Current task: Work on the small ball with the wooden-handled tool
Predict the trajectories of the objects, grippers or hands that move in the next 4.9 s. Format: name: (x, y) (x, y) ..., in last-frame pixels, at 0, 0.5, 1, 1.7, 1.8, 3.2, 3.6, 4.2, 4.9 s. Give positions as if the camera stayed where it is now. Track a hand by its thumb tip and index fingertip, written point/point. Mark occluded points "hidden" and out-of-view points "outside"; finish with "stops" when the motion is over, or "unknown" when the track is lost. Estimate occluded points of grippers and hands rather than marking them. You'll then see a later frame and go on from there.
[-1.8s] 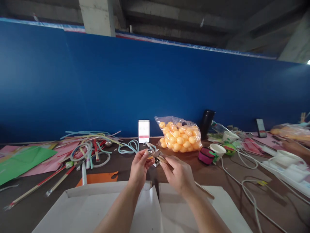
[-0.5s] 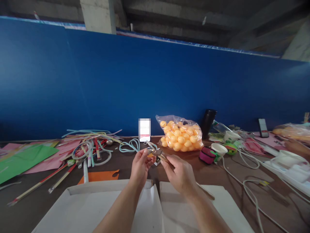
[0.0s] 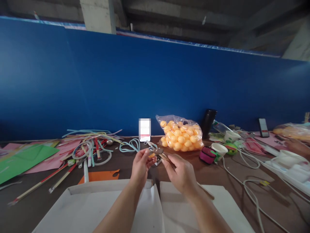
wooden-handled hammer: (170, 162) (170, 161) (192, 178) (189, 184) stops
left hand: (150, 149)/(148, 151) (146, 149)/(145, 151) (144, 149)/(143, 151) (147, 152)/(145, 151) (147, 152)/(145, 151) (148, 152)/(150, 147) (148, 152)/(150, 148) (144, 155)/(146, 148) (146, 159)/(147, 149)
right hand: (165, 160)/(162, 156) (167, 161)/(164, 157) (175, 182)/(171, 180) (165, 161)/(164, 162) (164, 157)/(163, 158) (162, 151)/(161, 154) (162, 151)/(161, 155) (159, 155)/(157, 158) (160, 158)/(158, 157)

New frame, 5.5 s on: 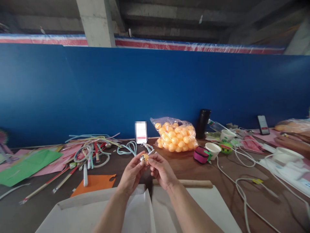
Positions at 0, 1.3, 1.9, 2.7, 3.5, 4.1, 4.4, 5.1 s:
small orange and silver ball: (146, 159) (145, 158) (145, 158) (145, 159) (145, 160) (147, 161) (147, 161) (139, 156)
left hand: (143, 161)/(143, 151) (144, 161)/(144, 151) (143, 160)/(144, 151) (143, 161)/(144, 151) (144, 162)/(145, 153) (145, 162)/(148, 156) (145, 163)/(148, 156) (136, 157)/(138, 150)
right hand: (150, 159)/(150, 160) (149, 160)/(149, 161) (150, 159)/(150, 161) (150, 159)/(151, 161) (150, 160)/(151, 162) (150, 161)/(151, 161) (149, 161)/(148, 159) (167, 190)/(165, 182)

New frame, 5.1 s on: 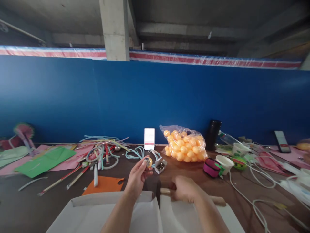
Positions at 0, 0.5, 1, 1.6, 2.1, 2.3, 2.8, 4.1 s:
wooden-handled hammer: (190, 196) (188, 183) (167, 172) (168, 170) (168, 168) (167, 169) stops
right hand: (176, 202)/(173, 193) (176, 181)/(170, 176) (164, 170)/(158, 164) (165, 169)/(160, 164) (165, 168)/(160, 164) (165, 169)/(160, 164) stops

